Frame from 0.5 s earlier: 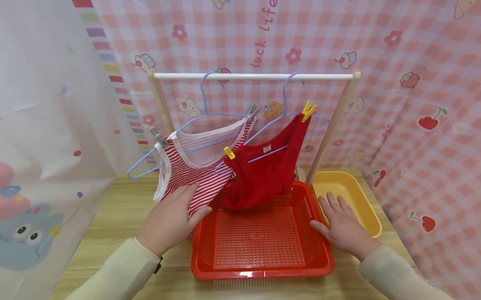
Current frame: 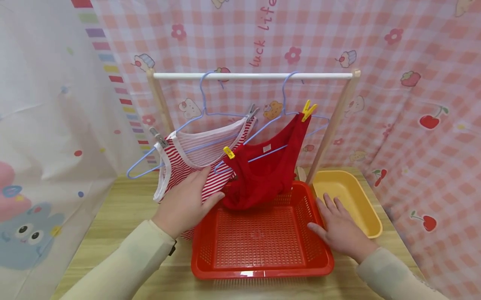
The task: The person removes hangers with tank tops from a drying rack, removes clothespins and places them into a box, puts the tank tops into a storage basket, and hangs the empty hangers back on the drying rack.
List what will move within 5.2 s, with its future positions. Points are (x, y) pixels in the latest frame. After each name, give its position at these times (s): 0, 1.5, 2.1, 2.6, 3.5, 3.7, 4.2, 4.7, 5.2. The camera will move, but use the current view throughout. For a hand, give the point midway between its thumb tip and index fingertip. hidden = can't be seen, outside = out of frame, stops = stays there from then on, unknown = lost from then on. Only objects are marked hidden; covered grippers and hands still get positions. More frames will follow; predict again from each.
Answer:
blue wire hanger: (284, 120) (285, 118) (286, 119) (284, 111) (272, 120) (268, 124) (259, 141) (258, 166) (260, 179)
red tank top: (263, 176) (264, 176) (264, 175) (264, 170) (259, 176) (258, 178) (256, 184) (256, 196) (257, 200)
yellow clothespin: (308, 111) (309, 110) (311, 112) (311, 102) (303, 108) (299, 112) (291, 126) (289, 152) (292, 166)
yellow clothespin: (228, 152) (231, 154) (228, 148) (225, 145) (209, 159) (205, 165) (199, 185) (202, 206) (205, 220)
left hand: (217, 179) (234, 161) (232, 158) (231, 156) (216, 167) (213, 172) (209, 191) (211, 210) (216, 220)
right hand: (307, 209) (297, 219) stops

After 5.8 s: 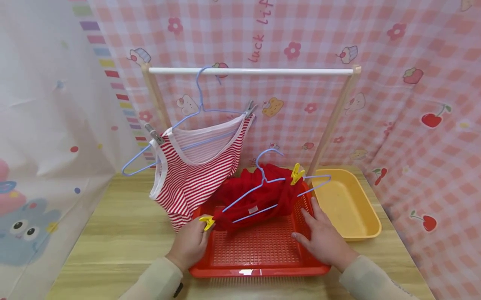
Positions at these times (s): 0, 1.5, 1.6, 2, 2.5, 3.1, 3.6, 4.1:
blue wire hanger: (265, 185) (274, 201) (273, 200) (275, 203) (276, 205) (270, 205) stops
yellow clothespin: (297, 173) (307, 195) (305, 193) (307, 197) (308, 200) (304, 199) stops
left hand: (212, 224) (213, 228) (213, 228) (212, 231) stops

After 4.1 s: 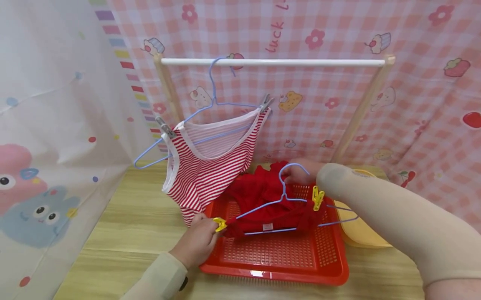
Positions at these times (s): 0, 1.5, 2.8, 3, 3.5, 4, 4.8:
right hand: (281, 181) (287, 194) (284, 178) (283, 177) (284, 175) (288, 188) (285, 175)

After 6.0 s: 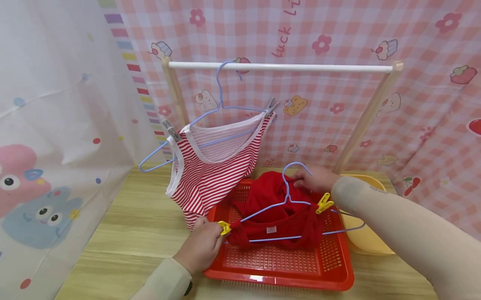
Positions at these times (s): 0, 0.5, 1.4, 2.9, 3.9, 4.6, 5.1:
red tank top: (276, 213) (277, 213) (278, 218) (277, 219) (274, 226) stops
yellow clothespin: (225, 227) (224, 227) (225, 227) (224, 227) (222, 223) (220, 221) (220, 217)
left hand: (224, 233) (224, 233) (225, 232) (225, 232) (221, 227) (221, 221) (227, 227)
right hand: (289, 183) (288, 180) (292, 198) (296, 193) (308, 187) (313, 202) (312, 201)

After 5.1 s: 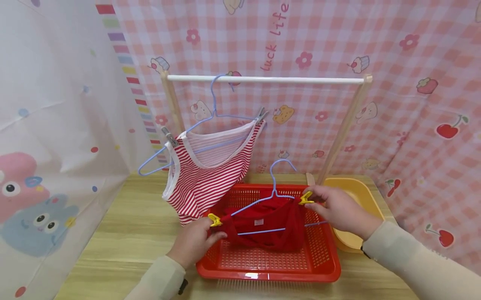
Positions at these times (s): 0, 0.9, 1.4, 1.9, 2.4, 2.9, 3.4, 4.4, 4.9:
yellow clothespin: (306, 198) (310, 199) (310, 200) (311, 201) (311, 201) (312, 200) (314, 199) (322, 196) (334, 193)
right hand: (301, 202) (304, 203) (304, 202) (303, 200) (304, 199) (306, 198) (308, 197) (317, 193) (328, 190)

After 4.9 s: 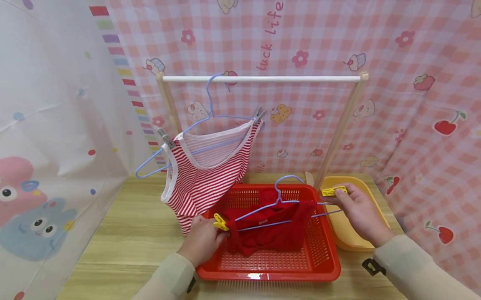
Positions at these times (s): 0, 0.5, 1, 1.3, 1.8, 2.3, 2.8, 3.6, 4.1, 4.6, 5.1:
yellow clothespin: (333, 192) (344, 190) (357, 195) (361, 199) (362, 206) (357, 215) (352, 217) (348, 221) stops
right hand: (327, 189) (337, 186) (347, 189) (349, 193) (352, 201) (350, 212) (348, 215) (343, 220) stops

